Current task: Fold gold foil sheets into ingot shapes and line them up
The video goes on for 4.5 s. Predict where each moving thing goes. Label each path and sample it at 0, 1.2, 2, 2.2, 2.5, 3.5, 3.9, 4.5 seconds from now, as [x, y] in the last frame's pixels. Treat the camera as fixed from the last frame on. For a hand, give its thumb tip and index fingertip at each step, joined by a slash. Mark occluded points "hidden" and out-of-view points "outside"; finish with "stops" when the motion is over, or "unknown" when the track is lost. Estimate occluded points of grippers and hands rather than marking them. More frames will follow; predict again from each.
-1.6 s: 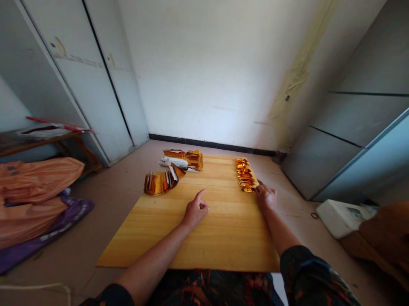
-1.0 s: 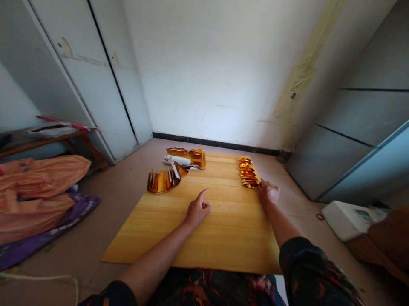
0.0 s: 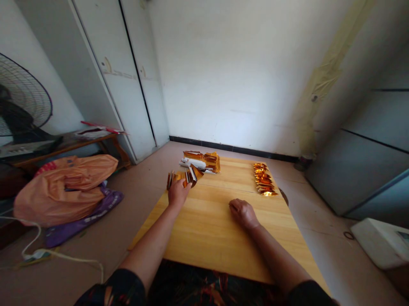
gold foil sheet with white back: hidden [207, 194] [219, 207] [219, 211] [218, 215] [218, 219] [217, 217] [216, 210]
left hand: [190, 184]/[187, 182] [214, 196]/[214, 192] [209, 204]/[209, 198] [209, 197]/[209, 188] [209, 194]/[209, 187] [215, 212]/[218, 213] [214, 221]/[220, 216] [210, 213]/[216, 213]
right hand: [233, 206]/[230, 208] [224, 200]/[221, 194] [225, 212]/[224, 188] [223, 216]/[220, 190] [221, 222]/[220, 195] [228, 227]/[222, 220] [233, 236]/[221, 222] [225, 212]/[223, 214]

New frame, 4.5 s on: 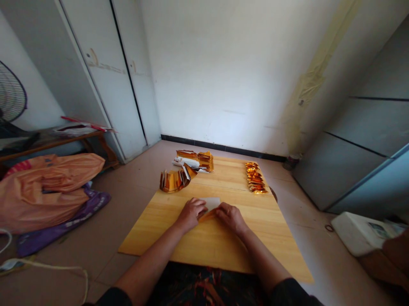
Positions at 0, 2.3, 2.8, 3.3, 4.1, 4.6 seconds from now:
left hand: [203, 212]/[209, 212] [201, 204]/[202, 206] [203, 207]/[203, 204] stops

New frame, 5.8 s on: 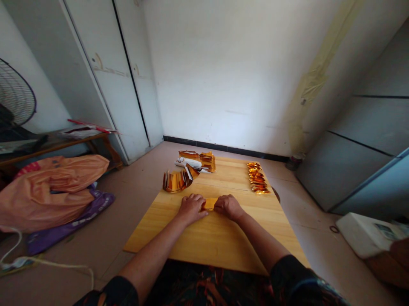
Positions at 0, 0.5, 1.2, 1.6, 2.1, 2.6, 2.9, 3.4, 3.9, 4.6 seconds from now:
left hand: [207, 213]/[206, 204] [203, 205]/[205, 206] [205, 199]/[202, 202] [205, 198]/[202, 202] [208, 201]/[209, 204] [199, 209]/[207, 208] [199, 209]/[205, 210] [208, 205]/[205, 207] [204, 204]/[206, 202] [200, 205]/[206, 204]
right hand: [215, 208]/[217, 211] [219, 206]/[216, 207] [221, 199]/[220, 199] [221, 200]/[219, 201] [217, 202]/[215, 204] [210, 205]/[216, 202] [210, 206]/[216, 201] [225, 204]/[223, 204] [227, 205]/[224, 204] [226, 202]/[223, 203]

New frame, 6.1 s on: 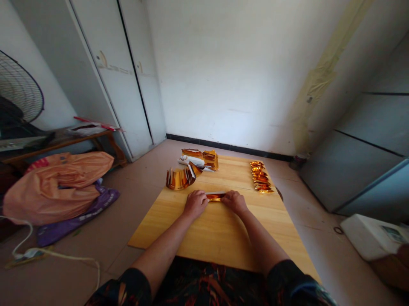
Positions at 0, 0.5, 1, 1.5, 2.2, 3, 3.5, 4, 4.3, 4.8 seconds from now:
left hand: [207, 199]/[208, 202] [207, 198]/[207, 199] [206, 199]/[207, 199] [210, 199]/[210, 199] [205, 204]/[207, 207] [204, 205]/[206, 208] [208, 201]/[211, 201] [209, 205]/[211, 207] [208, 208]/[211, 209] [207, 208]/[211, 208]
right hand: [223, 198]/[224, 200] [221, 198]/[224, 198] [221, 198]/[224, 198] [221, 196]/[224, 194] [211, 201]/[216, 195] [228, 201]/[227, 199] [232, 198]/[227, 195] [231, 200]/[225, 198] [227, 202]/[222, 199] [225, 201]/[223, 200]

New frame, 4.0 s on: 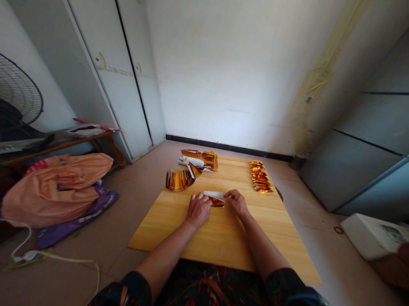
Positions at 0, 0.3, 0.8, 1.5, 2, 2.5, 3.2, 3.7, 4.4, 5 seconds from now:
gold foil sheet with white back: [215, 199] [215, 199] [215, 201] [212, 202] [213, 203] [215, 204] stops
left hand: [209, 205]/[211, 207] [208, 208]/[210, 209] [207, 208]/[211, 208] [202, 209]/[208, 210] [212, 213]/[216, 211] [212, 215]/[214, 212] [211, 217]/[215, 211] [209, 216]/[214, 212] [211, 218]/[214, 213] [211, 213]/[213, 213]
right hand: [231, 200]/[224, 198] [227, 202]/[221, 199] [225, 201]/[223, 200] [220, 208]/[217, 208] [217, 215]/[217, 212] [224, 203]/[224, 198] [219, 205]/[215, 202] [215, 210]/[213, 205] [220, 223]/[218, 213] [218, 217]/[218, 213]

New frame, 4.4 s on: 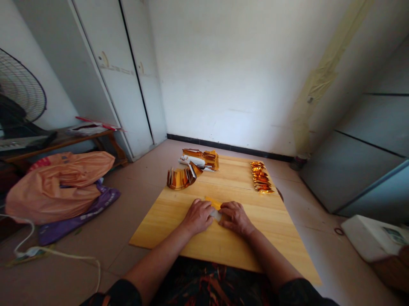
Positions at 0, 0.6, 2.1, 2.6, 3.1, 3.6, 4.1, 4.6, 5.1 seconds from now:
left hand: [212, 217]/[215, 213] [211, 212]/[213, 212] [210, 220]/[214, 215] [211, 219]/[213, 218] [210, 207]/[211, 209] [209, 209]/[210, 213] [206, 213]/[209, 215] stops
right hand: [220, 222]/[218, 213] [219, 217]/[218, 212] [218, 209]/[219, 210] [223, 209]/[219, 209] [216, 214]/[213, 215] [216, 215]/[213, 216] [213, 218]/[212, 216] [212, 213]/[211, 215] [214, 210]/[213, 212]

